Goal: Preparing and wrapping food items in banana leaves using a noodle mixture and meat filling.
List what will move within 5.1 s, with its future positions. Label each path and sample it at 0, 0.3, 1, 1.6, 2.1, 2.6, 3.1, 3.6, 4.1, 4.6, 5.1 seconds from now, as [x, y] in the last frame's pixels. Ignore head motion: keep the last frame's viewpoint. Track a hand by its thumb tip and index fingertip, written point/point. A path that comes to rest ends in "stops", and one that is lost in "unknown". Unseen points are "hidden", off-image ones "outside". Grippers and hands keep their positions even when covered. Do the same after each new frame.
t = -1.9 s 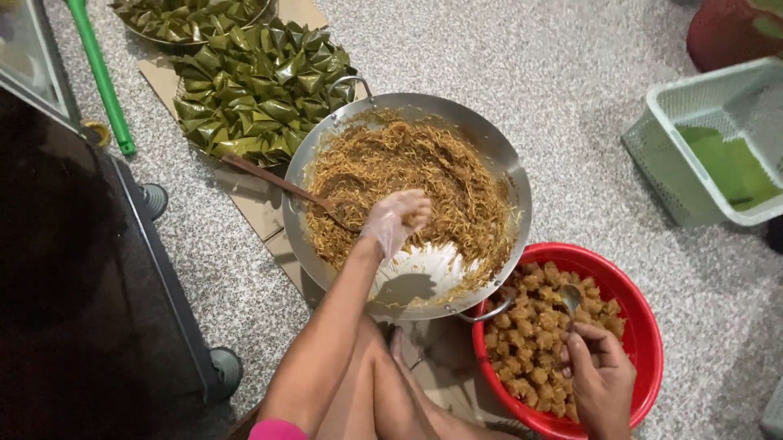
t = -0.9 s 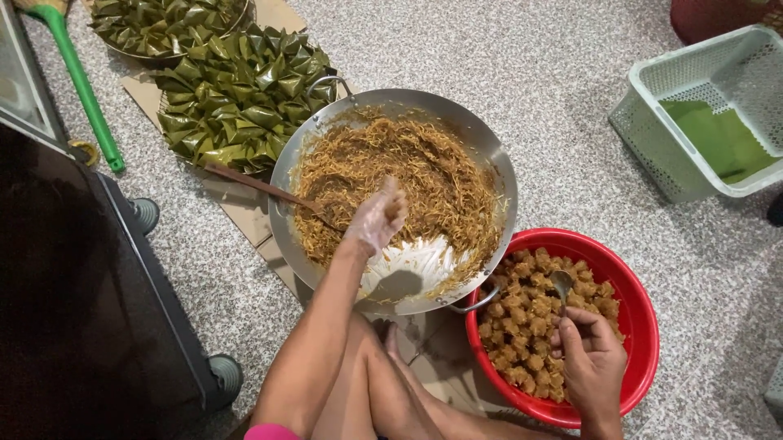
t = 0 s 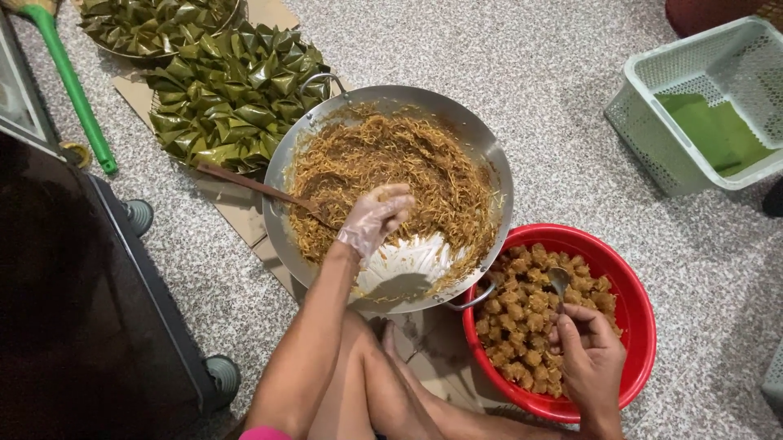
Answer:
small metal spoon: [559, 290] [561, 290] [633, 285] [627, 283] [515, 266] [439, 255] [384, 246] [386, 247] [389, 249] [408, 230] [532, 273]
ball of brown shredded filling: [390, 216] [392, 215] [479, 281] hidden hidden hidden hidden hidden hidden hidden hidden
ball of brown shredded filling: hidden hidden hidden hidden hidden hidden [377, 248] [379, 250] [381, 253] [391, 234] [379, 220]
left hand: [405, 196]/[409, 184] [387, 181]/[412, 205] [494, 248]/[503, 277] [507, 222]/[512, 214] [288, 168]/[311, 170] [296, 162]/[317, 163] [308, 165]/[330, 168] [314, 166]/[334, 169] [343, 181]/[348, 178] [396, 249]/[403, 238] [388, 204]/[392, 198]
right hand: [562, 324]/[562, 309] [564, 324]/[566, 310] [629, 318]/[630, 309] [623, 318]/[626, 306] [432, 237]/[428, 227] [398, 224]/[390, 223] [397, 248]/[397, 253] [411, 235]/[410, 238] [405, 249]/[408, 255] [428, 238]/[424, 241] [539, 302]/[533, 297]

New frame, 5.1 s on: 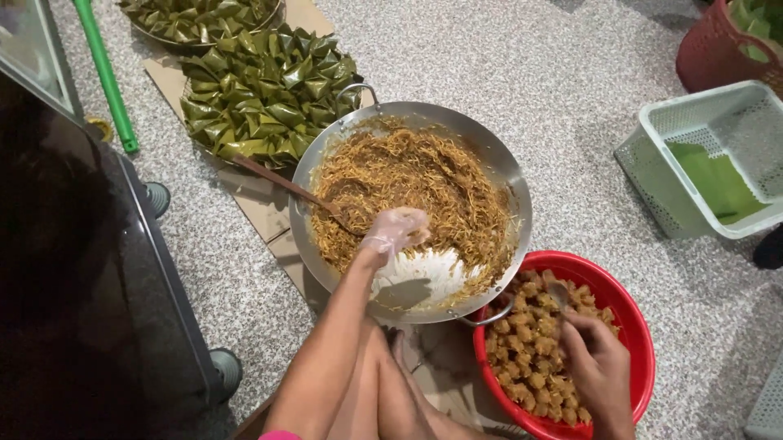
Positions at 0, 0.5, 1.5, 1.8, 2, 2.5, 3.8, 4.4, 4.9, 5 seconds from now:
small metal spoon: [560, 302] [590, 331] [589, 332] [591, 333] [599, 333] [688, 350] hidden [421, 256] [462, 227] [460, 227]
ball of brown shredded filling: hidden hidden hidden hidden hidden hidden hidden [411, 259] [415, 219] [410, 217]
left hand: [426, 220]/[428, 214] [421, 216]/[424, 205] [426, 225]/[422, 209] [430, 222]/[436, 225] [427, 204]/[439, 221] [581, 365]/[570, 379] [350, 169]/[357, 171] [379, 184]/[380, 182] [423, 219]/[427, 205] [413, 216]/[418, 203]
right hand: [566, 331]/[559, 325] [590, 357]/[587, 350] [588, 360]/[587, 349] [590, 361]/[590, 350] [597, 361]/[597, 350] [679, 377]/[678, 367] [417, 237]/[412, 237] [439, 262]/[438, 263] [467, 240]/[468, 238] [472, 242]/[475, 242]

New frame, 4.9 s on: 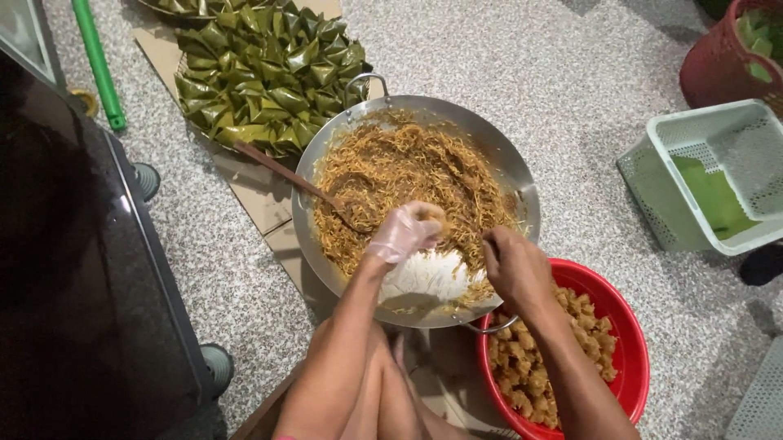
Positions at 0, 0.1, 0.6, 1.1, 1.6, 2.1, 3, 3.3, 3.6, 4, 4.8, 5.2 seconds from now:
small metal spoon: [478, 233] [476, 234] [464, 240] [479, 234] [480, 252] [453, 244] [483, 251] [508, 289] [507, 301] stops
ball of brown shredded filling: [436, 225] [432, 223] [435, 221] [434, 226] [440, 233] [444, 221] [420, 215] [427, 226] [432, 238] [437, 229] [438, 238] [432, 231]
left hand: [446, 225]/[448, 211] [436, 222]/[440, 208] [454, 227]/[449, 210] [443, 217]/[439, 207] [438, 219]/[448, 202] [441, 227]/[448, 197] [427, 190]/[427, 197] [442, 237]/[435, 229] [440, 220]/[442, 217] [451, 236]/[447, 219] [446, 219]/[454, 229] [435, 202]/[444, 224]
right hand: [483, 248]/[484, 246] [489, 251]/[490, 250] [483, 255]/[482, 253] [491, 248]/[494, 250] [496, 270]/[498, 270] [463, 262]/[467, 260] [498, 265]/[496, 271] [516, 301]/[514, 297] [521, 324]/[519, 316] stops

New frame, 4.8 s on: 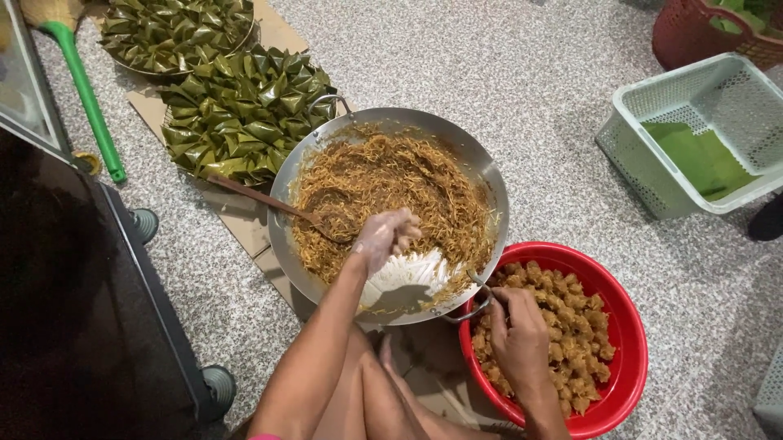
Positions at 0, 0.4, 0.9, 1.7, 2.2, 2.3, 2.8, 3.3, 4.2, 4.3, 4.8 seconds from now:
small metal spoon: [481, 282] [482, 283] [483, 284] [630, 278] [588, 270] [554, 276] hidden hidden hidden hidden [408, 253]
left hand: [406, 210]/[417, 219] [390, 195]/[406, 216] [399, 200]/[416, 218] [539, 331]/[531, 347] [512, 292]/[514, 282] [426, 237]/[431, 213] [312, 182]/[314, 182] [312, 174]/[319, 175] [346, 188]/[346, 187] [344, 187]/[345, 185] [392, 260]/[395, 238]
right hand: [493, 303]/[493, 296] [494, 303]/[493, 294] [494, 304]/[493, 296] [638, 312]/[642, 300] [604, 296]/[602, 288] [563, 293]/[562, 288] [423, 236]/[417, 231] [413, 239]/[408, 242] [423, 247]/[416, 243] [423, 252]/[417, 252] [422, 256]/[420, 260]

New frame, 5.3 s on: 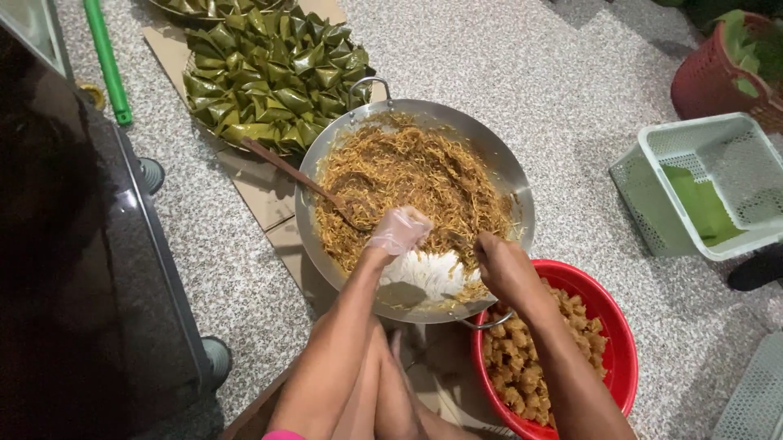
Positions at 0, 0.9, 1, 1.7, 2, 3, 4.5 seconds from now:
small metal spoon: [475, 242] [412, 250] [407, 251] [472, 240] [536, 277] [573, 330] [476, 248]
ball of brown shredded filling: [417, 226] [398, 204] [394, 201] [417, 227] [418, 234] [426, 231] [445, 230]
left hand: [429, 230]/[432, 228] [405, 182]/[404, 171] [400, 173]/[402, 176] [431, 227]/[433, 221] [426, 230]/[430, 220] [422, 193]/[436, 224] [452, 226]/[454, 211]
right hand: [477, 262]/[476, 260] [419, 248]/[411, 250] [420, 261]/[418, 265] [475, 265]/[473, 262] [541, 305]/[535, 298] [568, 359]/[570, 348] [480, 274]/[476, 269]

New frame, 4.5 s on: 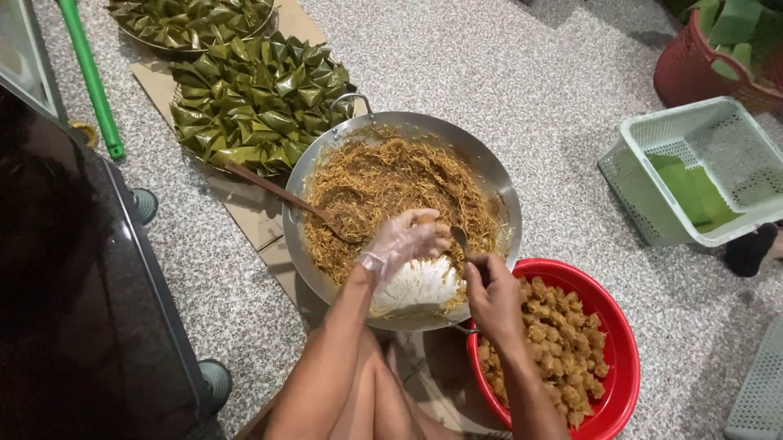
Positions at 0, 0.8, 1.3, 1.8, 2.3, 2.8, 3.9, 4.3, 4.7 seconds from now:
small metal spoon: [462, 244] [447, 247] [440, 250] [447, 255] [455, 247] [444, 255] [575, 340] [610, 335] [644, 337]
ball of brown shredded filling: [429, 230] [428, 230] [426, 231] [435, 236] [430, 233] [421, 243] [418, 241] [417, 232] [534, 305]
left hand: [435, 224]/[437, 210] [438, 224]/[436, 214] [442, 227]/[438, 224] [437, 241]/[443, 233] [434, 232]/[441, 224] [439, 235]/[436, 241] [430, 226]/[435, 224] [421, 211]/[429, 223] [543, 312]/[548, 295]
right hand: [469, 270]/[465, 266] [454, 265]/[449, 264] [447, 260]/[444, 261] [457, 270]/[452, 270] [462, 257]/[460, 258] [454, 264]/[451, 264] [583, 352]/[575, 350] [614, 360]/[609, 355] [644, 364]/[640, 360]

